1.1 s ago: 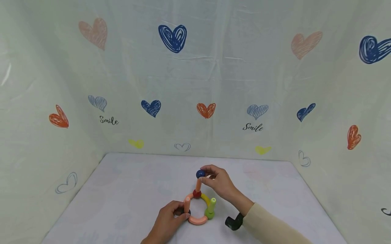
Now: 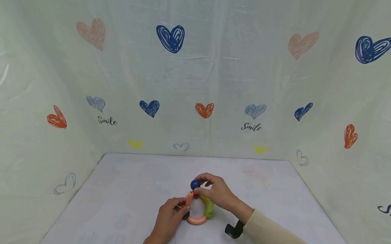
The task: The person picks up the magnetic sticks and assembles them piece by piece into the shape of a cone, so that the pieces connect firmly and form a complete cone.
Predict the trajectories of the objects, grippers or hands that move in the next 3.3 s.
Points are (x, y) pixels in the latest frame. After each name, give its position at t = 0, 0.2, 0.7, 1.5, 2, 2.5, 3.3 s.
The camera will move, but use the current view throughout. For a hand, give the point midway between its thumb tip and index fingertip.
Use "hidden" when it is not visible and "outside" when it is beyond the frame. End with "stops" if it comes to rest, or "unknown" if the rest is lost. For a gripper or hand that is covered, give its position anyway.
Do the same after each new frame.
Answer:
straight light green magnetic stick: (210, 206) (210, 206) (210, 206) (210, 206) (210, 206) (211, 205) (205, 200)
left hand: (187, 206) (187, 206) (188, 206) (188, 206) (190, 203) (193, 187) (197, 191)
right hand: (192, 187) (192, 188) (191, 189) (192, 190) (204, 189) (210, 204) (202, 202)

